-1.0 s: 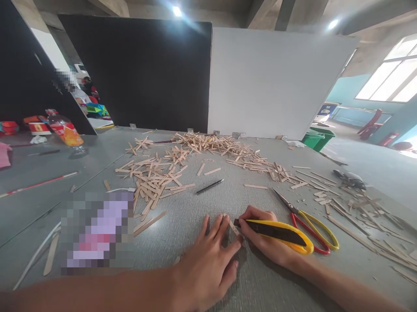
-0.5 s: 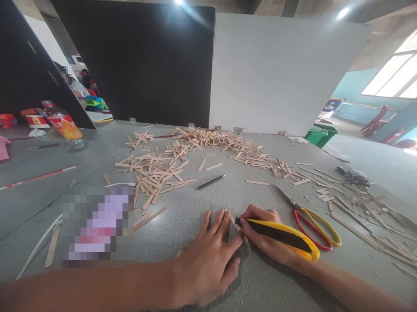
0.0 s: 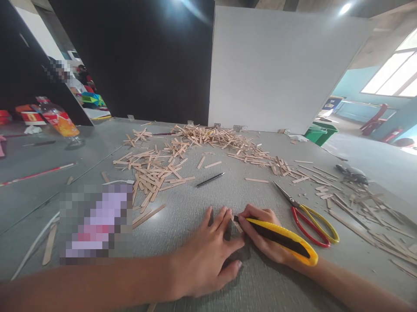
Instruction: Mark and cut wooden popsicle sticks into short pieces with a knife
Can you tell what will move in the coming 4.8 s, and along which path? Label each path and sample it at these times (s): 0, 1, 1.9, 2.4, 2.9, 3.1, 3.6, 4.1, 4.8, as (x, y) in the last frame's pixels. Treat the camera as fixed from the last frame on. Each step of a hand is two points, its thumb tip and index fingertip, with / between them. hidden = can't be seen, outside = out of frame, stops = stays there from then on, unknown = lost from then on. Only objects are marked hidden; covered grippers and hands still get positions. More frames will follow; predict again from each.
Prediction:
yellow and black utility knife: (277, 237) (284, 245) (274, 229) (284, 222) (279, 225) (280, 224) (279, 225) stops
short wooden popsicle stick: (237, 225) (238, 225) (234, 213) (241, 220) (239, 219) stops
left hand: (241, 265)/(244, 238) (243, 271)/(243, 237) (239, 260)/(241, 227) (234, 265)/(248, 228) (233, 264)/(250, 224) unknown
right hand: (239, 217)/(245, 229) (241, 223)/(249, 234) (241, 208)/(241, 210) (247, 202)/(250, 216) (243, 208)/(248, 224) (242, 208)/(247, 224) (242, 208)/(247, 223) (241, 210)/(247, 224) (241, 210)/(252, 225)

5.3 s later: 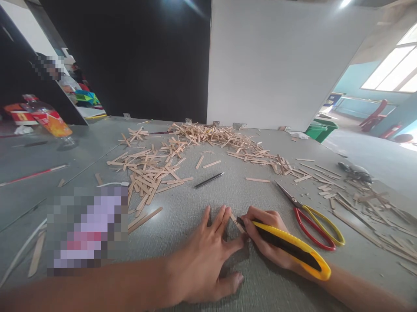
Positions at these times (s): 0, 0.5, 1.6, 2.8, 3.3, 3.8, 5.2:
yellow and black utility knife: (285, 244) (284, 244) (282, 229) (281, 230) (280, 238) (282, 243) (285, 243)
left hand: (239, 283)/(246, 239) (237, 285)/(248, 239) (236, 286)/(249, 237) (236, 287)/(257, 233) (247, 288)/(255, 237) (245, 283)/(259, 239) (246, 280)/(258, 240)
right hand: (243, 220)/(255, 234) (240, 222)/(248, 230) (240, 216)/(246, 224) (240, 216)/(246, 226) (241, 217)/(243, 227) (241, 219)/(245, 230) (242, 220)/(249, 233)

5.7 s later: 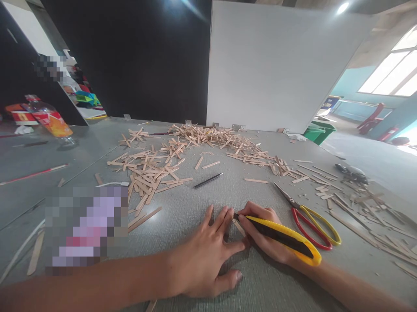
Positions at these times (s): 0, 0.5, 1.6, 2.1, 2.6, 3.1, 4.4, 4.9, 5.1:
yellow and black utility knife: (281, 236) (279, 234) (282, 243) (284, 239) (283, 239) (290, 235) (264, 210) (259, 202) (251, 207)
short wooden popsicle stick: (239, 227) (240, 227) (240, 229) (240, 228) (240, 228) (238, 226) hidden (228, 220) (225, 223)
left hand: (236, 279)/(253, 240) (245, 281)/(252, 241) (246, 281)/(249, 240) (245, 284)/(258, 238) (244, 284)/(257, 236) (244, 285)/(255, 239) (218, 221)/(228, 219) (219, 223)/(217, 226) (221, 228)/(215, 227)
right hand: (240, 216)/(243, 226) (239, 215)/(244, 227) (240, 220)/(249, 233) (241, 217)/(249, 232) (241, 217)/(245, 230) (247, 211)/(248, 221) (258, 199)/(271, 173) (256, 207)/(252, 187) (248, 210)/(242, 194)

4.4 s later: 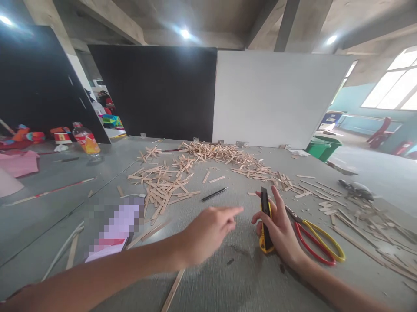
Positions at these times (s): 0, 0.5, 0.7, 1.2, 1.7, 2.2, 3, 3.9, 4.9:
yellow and black utility knife: (266, 221) (261, 213) (254, 217) (264, 233) (265, 242) (263, 244) (261, 244) (263, 246) (258, 237)
short wooden popsicle stick: hidden (234, 230) (231, 233) (232, 240) (232, 238) stops
left hand: (225, 229)/(234, 228) (226, 232)/(225, 235) (228, 237)/(222, 236) (227, 242)/(220, 242) (227, 234)/(218, 242) (223, 233)/(220, 248) (224, 234)/(219, 248) (224, 234)/(220, 249) (228, 246)/(223, 243)
right hand: (261, 210)/(272, 187) (259, 218)/(255, 199) (252, 220)/(246, 206) (261, 237)/(251, 224) (262, 247)/(251, 242) (261, 248)/(252, 245) (260, 248)/(251, 244) (262, 250)/(254, 241) (256, 240)/(262, 241)

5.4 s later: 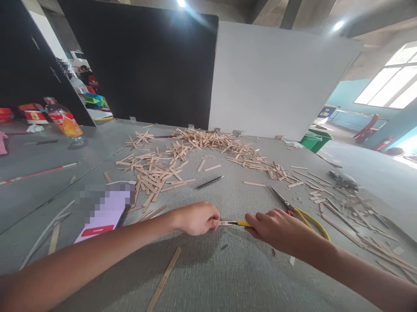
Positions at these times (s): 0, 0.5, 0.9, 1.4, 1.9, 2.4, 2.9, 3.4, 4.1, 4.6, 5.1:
yellow and black utility knife: (251, 224) (252, 222) (250, 222) (248, 226) (248, 226) (250, 215) (246, 211) (245, 212) (240, 215) (246, 209) (244, 209)
short wooden popsicle stick: (226, 224) (227, 223) (225, 222) (225, 214) stops
left hand: (223, 232)/(216, 231) (224, 230)/(214, 233) (225, 230)/(214, 232) (224, 220)/(213, 228) (220, 219)/(229, 217) (223, 225)/(216, 225) stops
right hand: (250, 224)/(253, 225) (249, 224)/(251, 223) (249, 221)/(253, 224) (251, 230)/(246, 222) (252, 231)/(247, 217) (245, 218)/(249, 216) (242, 212)/(249, 212) (245, 211)/(249, 212) (249, 209)/(251, 217) (245, 213)/(249, 212) (243, 211)/(247, 211)

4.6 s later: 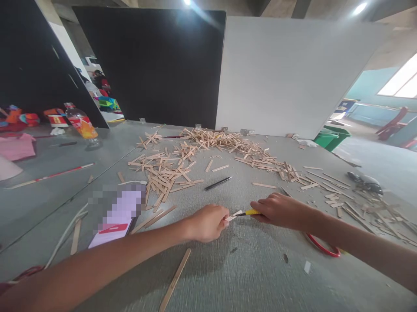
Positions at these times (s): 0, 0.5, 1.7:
yellow and black utility knife: (256, 212) (255, 213) (258, 226)
left hand: (232, 231)/(226, 228) (233, 229)/(224, 230) (231, 221)/(224, 227)
right hand: (255, 217)/(259, 216) (253, 215)/(257, 215) (260, 228)/(258, 227)

